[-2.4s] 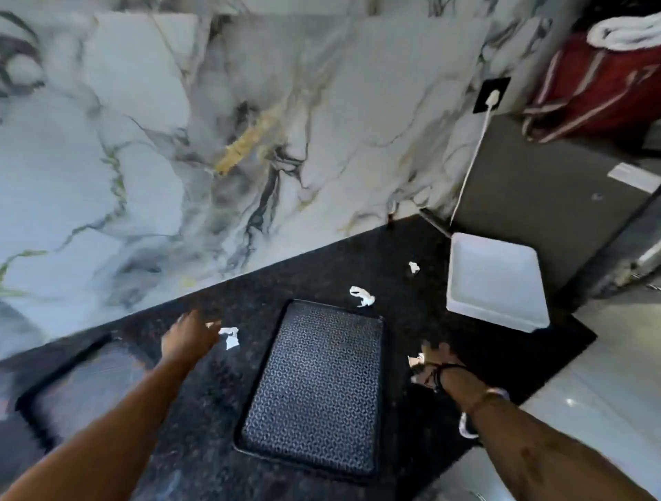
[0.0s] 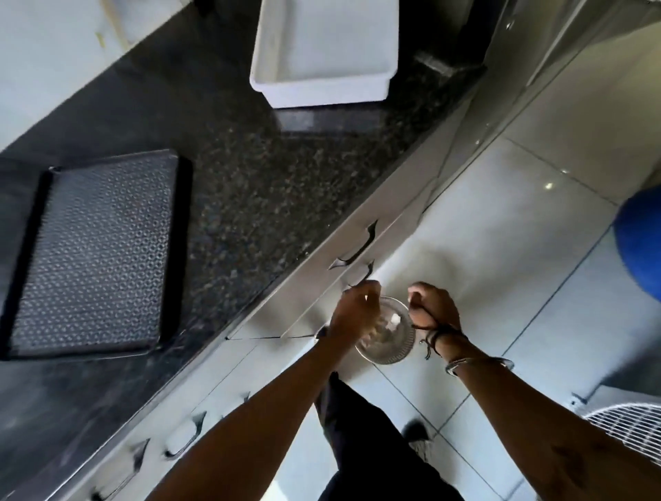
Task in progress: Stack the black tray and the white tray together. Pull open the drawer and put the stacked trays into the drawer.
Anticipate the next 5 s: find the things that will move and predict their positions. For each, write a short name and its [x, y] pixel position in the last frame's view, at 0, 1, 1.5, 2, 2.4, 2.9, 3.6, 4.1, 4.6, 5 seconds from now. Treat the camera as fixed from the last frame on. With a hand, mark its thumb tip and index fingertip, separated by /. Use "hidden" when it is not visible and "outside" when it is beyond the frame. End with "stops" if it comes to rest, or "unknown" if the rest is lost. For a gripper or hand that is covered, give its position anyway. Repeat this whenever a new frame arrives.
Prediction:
large black patterned tray: [95, 255] [113, 285] [138, 350] stops
white plastic tray: [326, 41] [326, 41] [301, 34] [143, 178] [173, 283] [84, 281] [78, 297] [78, 297] [78, 297] [50, 299]
small black square tray: outside outside outside outside [69, 286] [108, 283] [100, 288] stops
wire basket drawer: hidden hidden hidden hidden hidden hidden [210, 420] [248, 466] [253, 484] [253, 484]
left hand: [377, 285]/[381, 292] [12, 352]/[18, 346] outside outside outside outside [21, 476]/outside [13, 486]/outside outside outside/[14, 390]
right hand: [410, 301]/[409, 297] [189, 211]/[209, 217] [259, 35]/[287, 100] [177, 134]/[177, 128] [172, 229]/[177, 226] [152, 229]/[180, 226] [184, 474]/[179, 450] outside outside [115, 244]/[185, 236]

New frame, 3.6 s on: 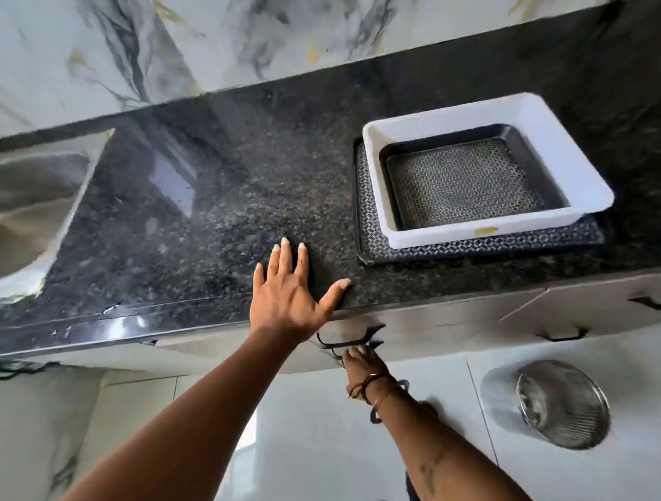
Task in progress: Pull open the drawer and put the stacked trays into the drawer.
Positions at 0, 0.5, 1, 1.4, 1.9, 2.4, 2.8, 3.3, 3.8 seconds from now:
large black patterned tray: [475, 246] [475, 246] [475, 246] [475, 246] [429, 470] outside [371, 466] [354, 479] [354, 479]
white plastic tray: [480, 174] [480, 174] [480, 174] [478, 156] [417, 332] [334, 481] [346, 402] [311, 415] [311, 415]
small black square tray: [470, 180] [470, 180] [470, 180] [470, 180] [411, 333] [340, 482] [345, 403] [301, 418] [301, 418]
wire basket drawer: [349, 353] [370, 418] [367, 437] [367, 437] [367, 437] [367, 437] [367, 437] [367, 437] [362, 395]
left hand: [343, 277]/[299, 243] [344, 279]/[299, 247] [336, 249]/[301, 241] [383, 180]/[372, 212] [257, 371]/[234, 402] [269, 487]/outside [309, 421]/[298, 435] [240, 450]/[189, 464] [224, 411]/[249, 446]
right hand: [354, 378]/[351, 355] outside [486, 364]/[516, 405] [552, 144]/[572, 177] [574, 317]/[569, 286] [466, 490]/[468, 447] [427, 424]/[433, 398] [476, 443]/[514, 422] [499, 408]/[465, 434]

